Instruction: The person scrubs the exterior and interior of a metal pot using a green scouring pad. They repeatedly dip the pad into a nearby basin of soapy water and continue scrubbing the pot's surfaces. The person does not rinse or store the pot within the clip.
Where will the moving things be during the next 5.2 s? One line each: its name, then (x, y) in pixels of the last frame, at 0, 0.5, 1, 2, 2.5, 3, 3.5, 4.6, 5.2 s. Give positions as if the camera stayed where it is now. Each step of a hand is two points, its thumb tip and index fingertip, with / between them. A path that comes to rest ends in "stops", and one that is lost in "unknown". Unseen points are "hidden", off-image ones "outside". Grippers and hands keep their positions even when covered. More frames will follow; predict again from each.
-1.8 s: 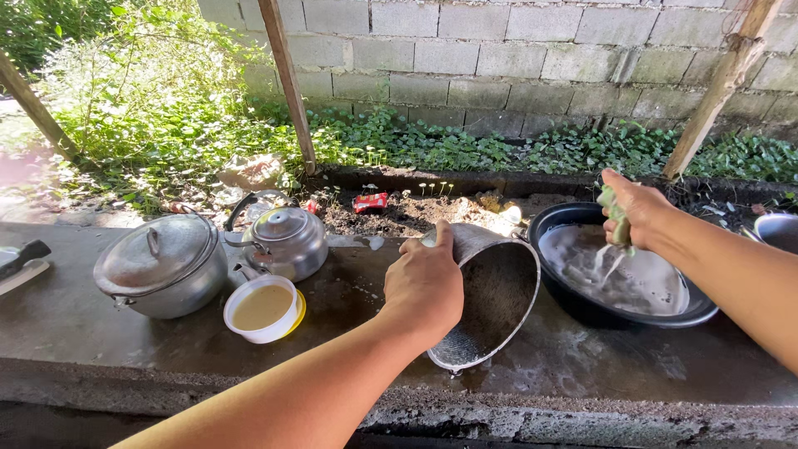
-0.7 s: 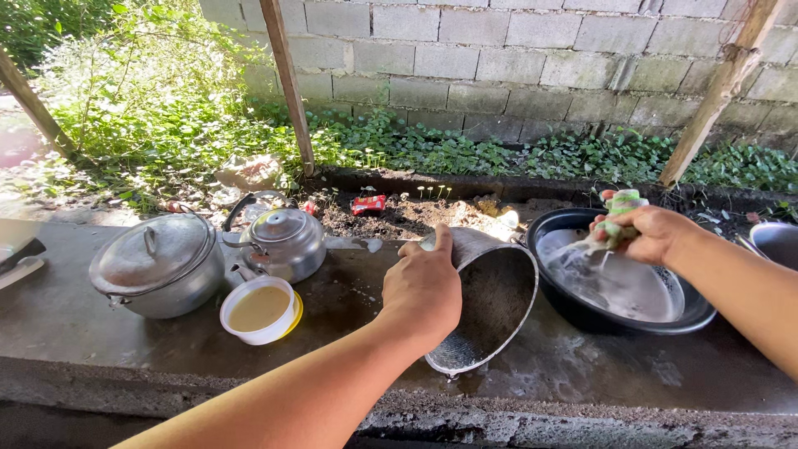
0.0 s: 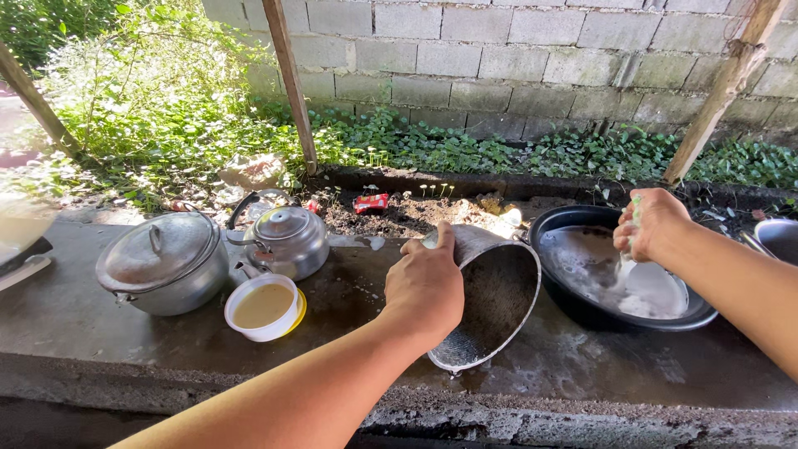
small metal pot with wire handle: (481, 298) (481, 298) (482, 299) (460, 270) (431, 287) (423, 289) stops
green scouring pad: (633, 224) (620, 212) (635, 232) (538, 323) (511, 277) (432, 244) (328, 261) (223, 283) (246, 242)
left hand: (434, 292)/(436, 220) (434, 291)/(436, 220) (433, 293)/(437, 220) (435, 295)/(389, 230) (403, 306)/(414, 305) (425, 213)/(446, 222) (326, 231)/(338, 240) (216, 269)/(210, 264) (239, 232)/(246, 239)
right hand: (630, 194)/(641, 208) (627, 185)/(608, 195) (638, 183)/(635, 209) (539, 297)/(530, 309) (527, 248)/(497, 253) (452, 224)/(430, 226) (385, 254)/(387, 274) (261, 321)/(261, 319) (260, 284)/(241, 268)

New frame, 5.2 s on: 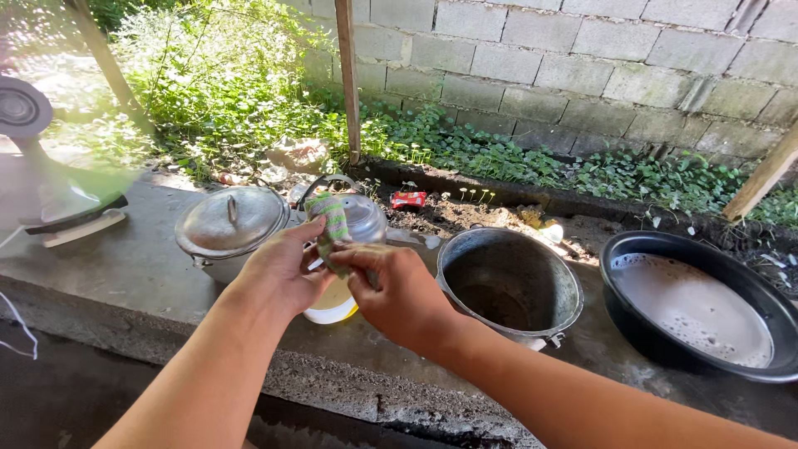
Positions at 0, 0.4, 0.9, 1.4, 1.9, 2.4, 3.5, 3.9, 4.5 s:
small metal pot with wire handle: (507, 289) (507, 289) (507, 289) (510, 289) (530, 315) (516, 301) (523, 308) (526, 309) (530, 307)
green scouring pad: (329, 229) (337, 233) (475, 228) (585, 239) hidden hidden (474, 342) (471, 375) (466, 362)
left hand: (319, 218)/(322, 226) (329, 217)/(336, 223) (423, 216)/(424, 218) (455, 283)/(452, 296) (467, 282)/(481, 224) (454, 264)/(460, 237) (493, 268)/(481, 256) (491, 274)/(488, 256) (498, 264)/(495, 253)
right hand: (348, 275)/(329, 256) (363, 264)/(350, 257) (475, 209)/(466, 208) (589, 206)/(562, 217) (521, 326)/(498, 302) (526, 332)/(509, 294) (498, 340)/(481, 322) (467, 341)/(467, 321) (463, 341)/(457, 338)

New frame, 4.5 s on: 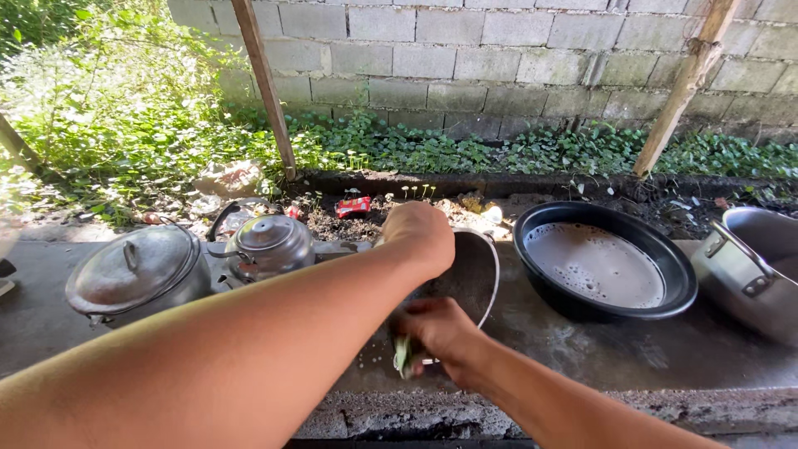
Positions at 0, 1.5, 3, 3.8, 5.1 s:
small metal pot with wire handle: (444, 289) (447, 281) (453, 284) (452, 280) (459, 280)
green scouring pad: (405, 353) (439, 321) hidden (436, 346) (440, 362)
left hand: (421, 254)/(419, 244) (421, 244)/(404, 232) (414, 287)/(394, 230) (403, 277)/(386, 224) (413, 279)/(397, 223)
right hand: (399, 334)/(395, 332) (449, 322)/(443, 308) (452, 323)/(447, 314) (424, 329)/(423, 318) (429, 339)/(428, 343)

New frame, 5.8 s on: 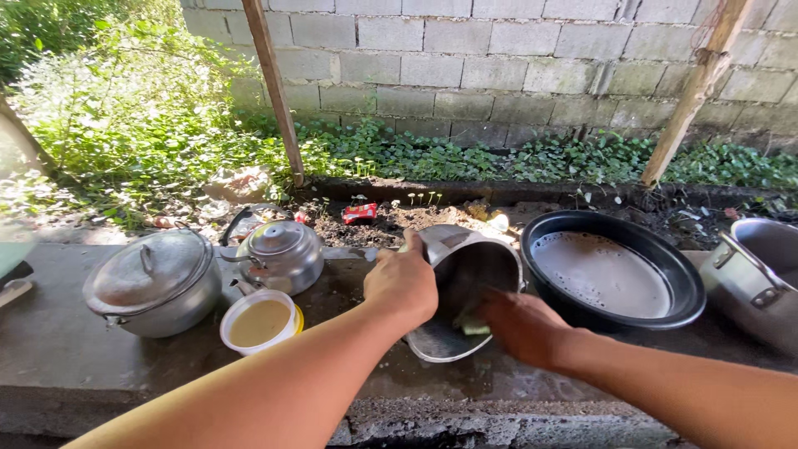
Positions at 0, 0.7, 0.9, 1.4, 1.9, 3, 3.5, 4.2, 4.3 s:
small metal pot with wire handle: (459, 292) (447, 305) (436, 299) (445, 295) (446, 294) (450, 292) (458, 291) stops
green scouring pad: (473, 322) (455, 326) (454, 306) (409, 373) (420, 361) (461, 365) (417, 366) (435, 348) (437, 346)
left hand: (419, 290)/(402, 227) (418, 301)/(372, 249) (396, 291)/(367, 248) (410, 294)/(382, 234) (407, 292)/(379, 234) (414, 291)/(387, 233) (428, 289)/(417, 240) (435, 285)/(408, 226) (431, 286)/(404, 226)
right hand: (498, 324)/(466, 313) (484, 348)/(462, 328) (490, 325)/(469, 303) (408, 347)/(402, 334) (425, 330)/(415, 308) (427, 339)/(419, 329) (424, 347)/(421, 342) (460, 319)/(440, 299) (425, 326)/(428, 336)

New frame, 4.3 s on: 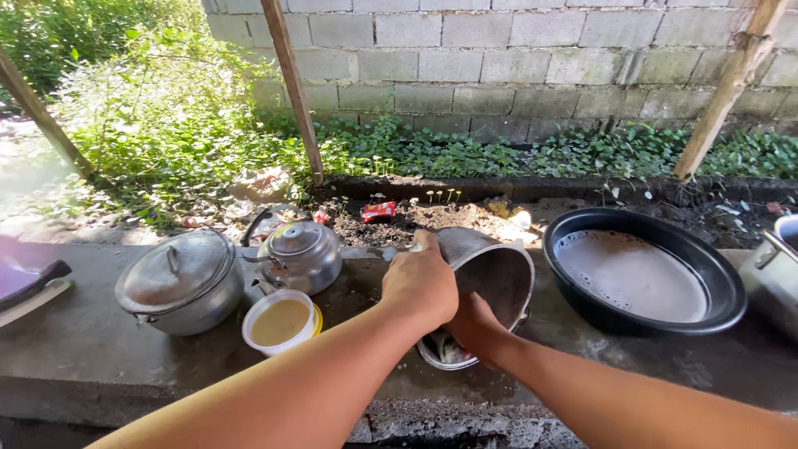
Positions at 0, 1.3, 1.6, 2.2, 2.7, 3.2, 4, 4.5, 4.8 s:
small metal pot with wire handle: (474, 294) (464, 303) (472, 301) (470, 302) (470, 301) (466, 299) (466, 300) (455, 283) (440, 292)
green scouring pad: (449, 348) (459, 322) (471, 385) (468, 301) (456, 323) (441, 350) (465, 288) (448, 330) (443, 292)
left hand: (440, 288)/(412, 229) (420, 302)/(391, 242) (423, 311)/(395, 243) (422, 310)/(396, 242) (429, 314)/(397, 242) (425, 308)/(399, 240) (428, 303)/(402, 238) (427, 303)/(378, 266) (406, 299)/(365, 246)
right hand: (436, 328)/(440, 338) (487, 330)/(457, 310) (457, 346)/(444, 335) (487, 315)/(474, 297) (471, 330)/(446, 317) (447, 335)/(445, 327) (489, 299)/(469, 284) (433, 307)/(427, 317) (469, 301)/(444, 279)

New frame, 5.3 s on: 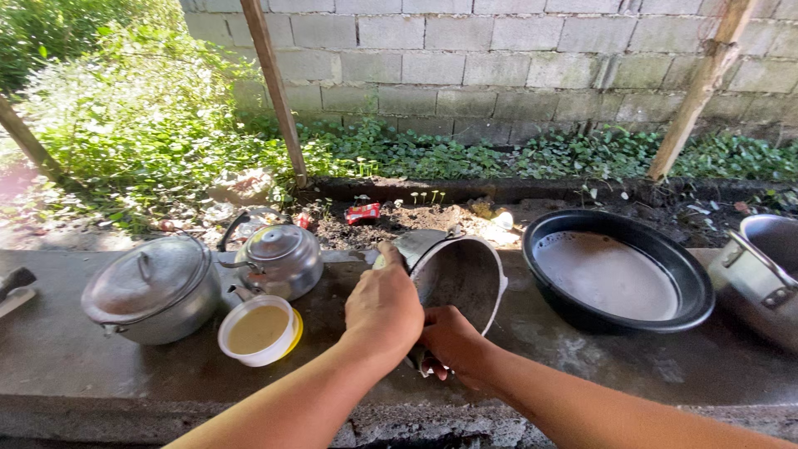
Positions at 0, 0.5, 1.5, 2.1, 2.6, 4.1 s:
small metal pot with wire handle: (444, 294) (447, 298) (444, 294) (452, 303) (465, 300) (476, 304)
green scouring pad: (419, 360) (431, 367) (454, 330) (482, 297) (457, 373) (443, 330)
left hand: (407, 299)/(377, 242) (397, 283)/(392, 233) (396, 289)/(389, 228) (403, 292)/(400, 233) (440, 285)/(424, 224) (440, 279)/(437, 232)
right hand: (420, 346)/(418, 350) (423, 346)/(422, 337) (474, 332)/(462, 327) (505, 306)/(490, 296) (440, 329)/(442, 321) (449, 352)/(439, 335)

